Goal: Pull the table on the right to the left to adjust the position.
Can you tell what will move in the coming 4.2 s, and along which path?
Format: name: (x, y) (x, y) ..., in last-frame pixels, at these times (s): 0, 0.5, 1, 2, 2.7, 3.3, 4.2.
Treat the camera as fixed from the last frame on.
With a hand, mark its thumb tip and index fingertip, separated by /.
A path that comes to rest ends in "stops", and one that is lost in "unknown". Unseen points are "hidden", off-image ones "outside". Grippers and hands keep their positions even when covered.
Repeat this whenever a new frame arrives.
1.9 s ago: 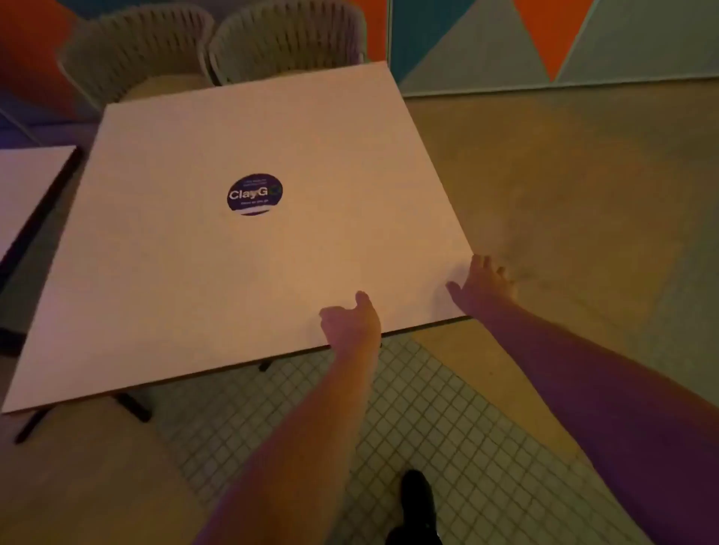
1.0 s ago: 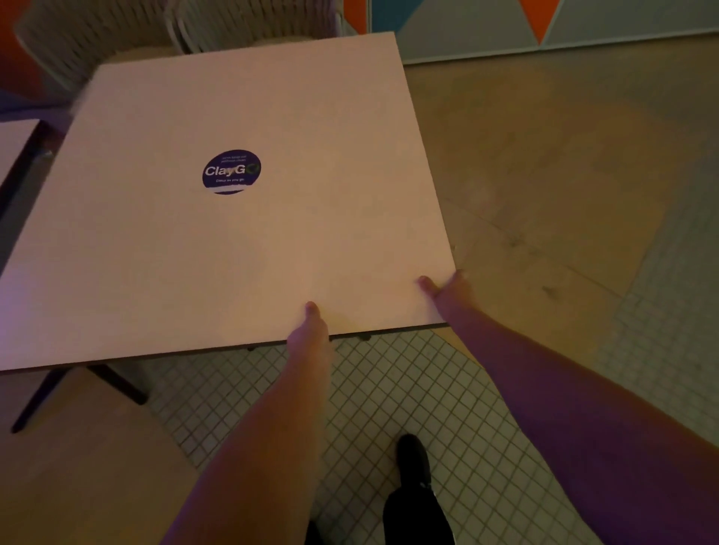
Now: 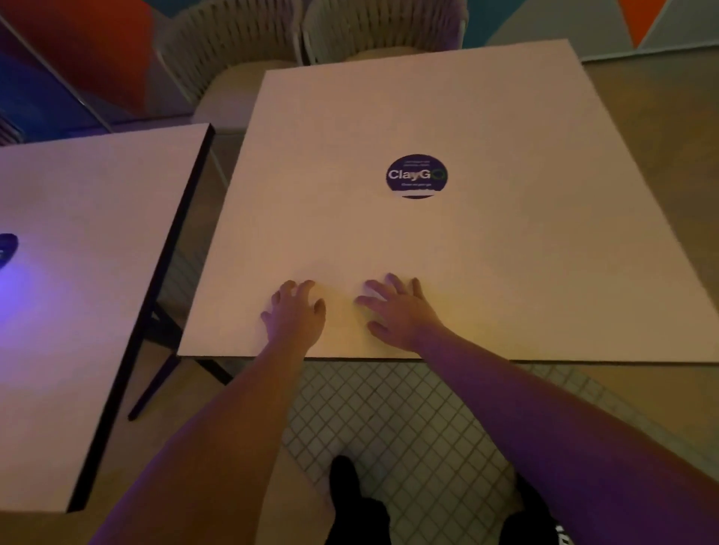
white square table with round sticker: (417, 178) (387, 186) (376, 188) (367, 219) (385, 219) (387, 223) (404, 146)
left hand: (318, 296)/(309, 277) (217, 340)/(193, 315) (215, 328)/(216, 333) (183, 381)/(180, 387) (320, 392)/(312, 355) (314, 381)/(315, 361) (344, 264)/(341, 256)
right hand: (369, 322)/(357, 294) (312, 343)/(305, 317) (320, 322)/(313, 331) (299, 376)/(316, 396) (350, 401)/(389, 371) (358, 397)/(389, 353) (387, 277)/(407, 248)

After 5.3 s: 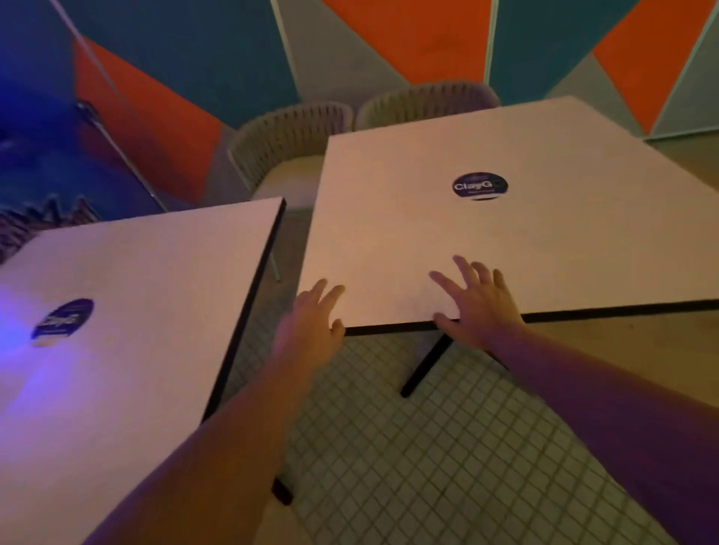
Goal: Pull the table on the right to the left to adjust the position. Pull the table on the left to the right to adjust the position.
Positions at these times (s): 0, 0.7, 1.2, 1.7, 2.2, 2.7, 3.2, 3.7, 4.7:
white square table with round sticker: (63, 321) (63, 321) (63, 321) (60, 326) (56, 346) (39, 399) (13, 431) (58, 401) (23, 425)
left hand: (338, 316)/(340, 278) (11, 495)/(33, 457) outside outside outside outside outside outside outside
right hand: (432, 313)/(432, 266) (40, 506)/(68, 457) (61, 531)/(120, 472) (112, 504)/(196, 510) outside outside outside outside outside

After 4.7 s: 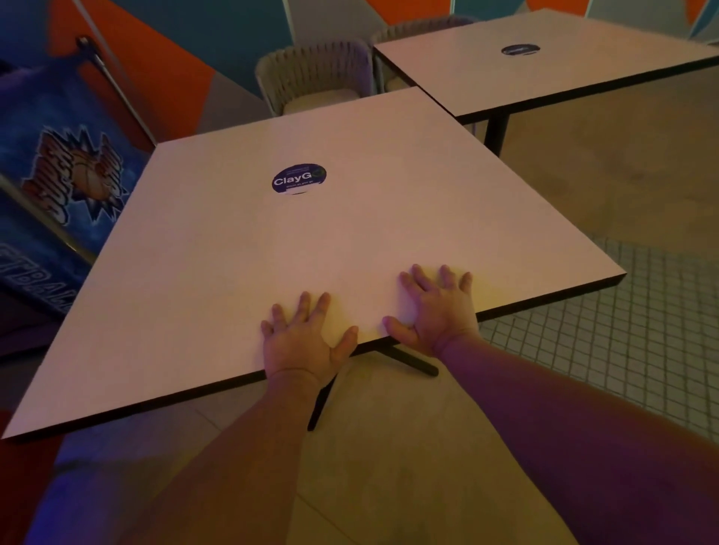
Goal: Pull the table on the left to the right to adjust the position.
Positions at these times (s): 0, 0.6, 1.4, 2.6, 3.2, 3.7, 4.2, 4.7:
white square table with round sticker: (299, 180) (298, 163) (275, 131) (266, 106) (270, 94) (274, 95) (279, 97) (301, 102)
left hand: (349, 324)/(323, 287) (343, 286)/(319, 254) (298, 214)/(283, 194) (280, 168)/(270, 154) (320, 160)/(293, 164) unknown
right hand: (385, 318)/(402, 271) (376, 276)/(392, 240) (324, 204)/(342, 187) (302, 155)/(319, 151) (397, 150)/(393, 136) unknown

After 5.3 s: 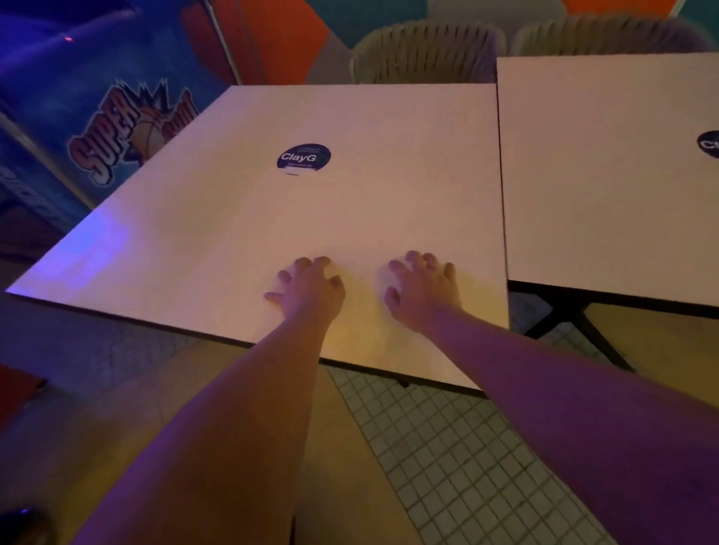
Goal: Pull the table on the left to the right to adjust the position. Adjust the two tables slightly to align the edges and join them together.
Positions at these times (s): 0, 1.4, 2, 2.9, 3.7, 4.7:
white square table with round sticker: (705, 148) (705, 148) (705, 148) (705, 148) (705, 148) outside
white square table with round sticker: (304, 158) (301, 159) (308, 132) (311, 118) stops
left hand: (333, 275)/(327, 260) (221, 312)/(231, 303) (238, 249)/(245, 246) (248, 227)/(255, 226) (343, 198)/(355, 188) (538, 259)/(516, 284)
right hand: (389, 283)/(394, 258) (259, 336)/(306, 321) (274, 261)/(309, 252) (286, 230)/(307, 226) (482, 244)/(505, 273) (641, 267)/(644, 286)

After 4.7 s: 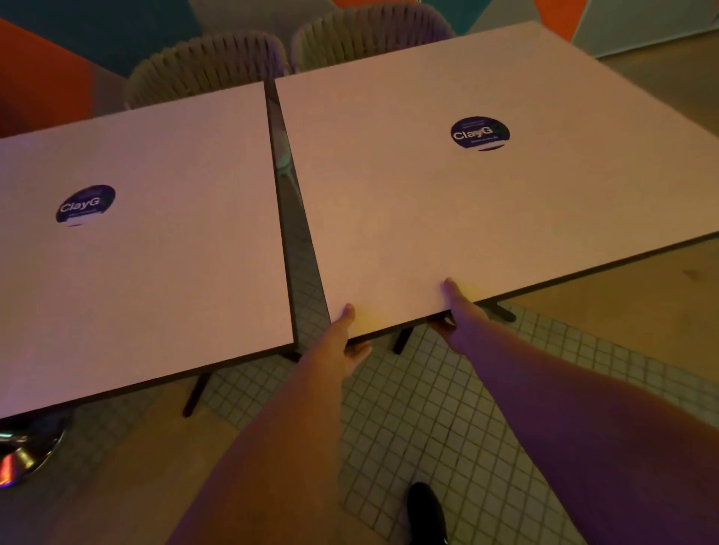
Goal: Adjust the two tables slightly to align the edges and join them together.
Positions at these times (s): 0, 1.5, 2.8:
white square table with round sticker: (480, 135) (424, 169) (424, 169)
white square table with round sticker: (86, 205) (88, 204) (84, 223)
left hand: (359, 305)/(356, 326) (169, 350)/(181, 357) (167, 383)/(177, 392)
right hand: (437, 279)/(444, 296) (237, 330)/(237, 348) (239, 370)/(247, 383)

